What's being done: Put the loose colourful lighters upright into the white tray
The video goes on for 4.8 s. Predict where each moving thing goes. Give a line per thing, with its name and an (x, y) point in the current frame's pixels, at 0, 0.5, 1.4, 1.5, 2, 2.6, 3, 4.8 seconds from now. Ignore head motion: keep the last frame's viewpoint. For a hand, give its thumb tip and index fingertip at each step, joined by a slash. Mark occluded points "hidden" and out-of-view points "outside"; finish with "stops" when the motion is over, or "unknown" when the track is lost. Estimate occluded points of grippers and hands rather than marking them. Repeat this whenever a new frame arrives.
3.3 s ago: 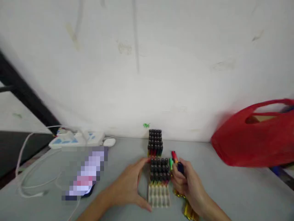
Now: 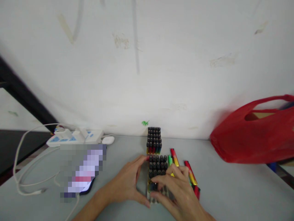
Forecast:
red and gold lighter: (175, 157) (175, 157) (176, 155) (177, 154) (186, 153) (187, 160) (183, 165) hidden
left hand: (154, 216)/(157, 162) (154, 212)/(152, 161) (154, 211)/(152, 160) (154, 211)/(152, 161) (154, 212)/(151, 161) (154, 211)/(152, 162) (154, 211)/(153, 160) (154, 208)/(152, 162)
right hand: (152, 194)/(153, 183) (170, 168)/(167, 166) (179, 156)/(173, 154) (179, 156)/(174, 153) (181, 150)/(183, 153) (187, 148)/(188, 168) (179, 154)/(186, 174) unknown

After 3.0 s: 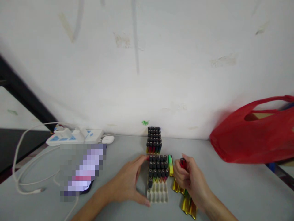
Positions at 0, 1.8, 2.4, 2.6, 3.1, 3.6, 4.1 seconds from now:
red and gold lighter: (183, 165) hidden (176, 168) (168, 176) (158, 185) (157, 183) (156, 182)

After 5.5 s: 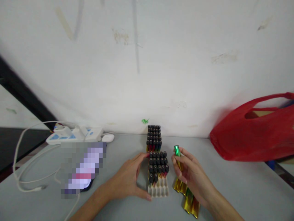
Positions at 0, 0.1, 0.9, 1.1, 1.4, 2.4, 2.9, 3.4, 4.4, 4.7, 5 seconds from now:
green and gold lighter: (178, 157) (179, 158) (181, 163) (181, 164) (182, 164) (178, 166) hidden hidden (162, 181) (162, 179) (161, 178)
right hand: (174, 155)/(173, 153) (175, 158)/(173, 156) (177, 153)/(184, 173) (175, 154)/(183, 173) (177, 155)/(183, 173) (174, 154)/(176, 175) unknown

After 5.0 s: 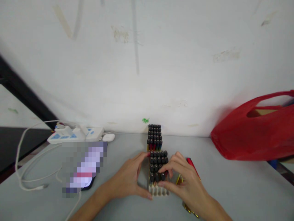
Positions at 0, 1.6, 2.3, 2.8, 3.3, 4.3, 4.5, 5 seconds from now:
silver and gold lighter: (179, 180) (179, 180) (176, 172) (176, 163) (181, 156) (181, 164) (179, 166) hidden
right hand: (157, 183)/(160, 175) (173, 169)/(173, 159) (171, 174)/(173, 169) (172, 166)/(174, 167) (178, 152)/(178, 156) (177, 153)/(185, 174) (176, 155)/(183, 177) unknown

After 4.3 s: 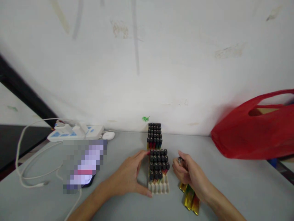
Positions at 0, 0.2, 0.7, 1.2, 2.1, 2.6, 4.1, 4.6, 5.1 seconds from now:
silver and gold lighter: (181, 162) (178, 165) hidden hidden (176, 167) (181, 157) (166, 175) stops

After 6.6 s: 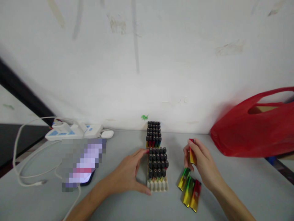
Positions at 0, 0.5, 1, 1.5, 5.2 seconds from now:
red and gold lighter: (192, 152) (183, 158) (179, 163) (177, 166) (177, 159)
right hand: (186, 139)/(188, 151) (180, 146)/(182, 166) (172, 151)/(181, 170) (171, 156)/(178, 172) (175, 149)/(170, 153)

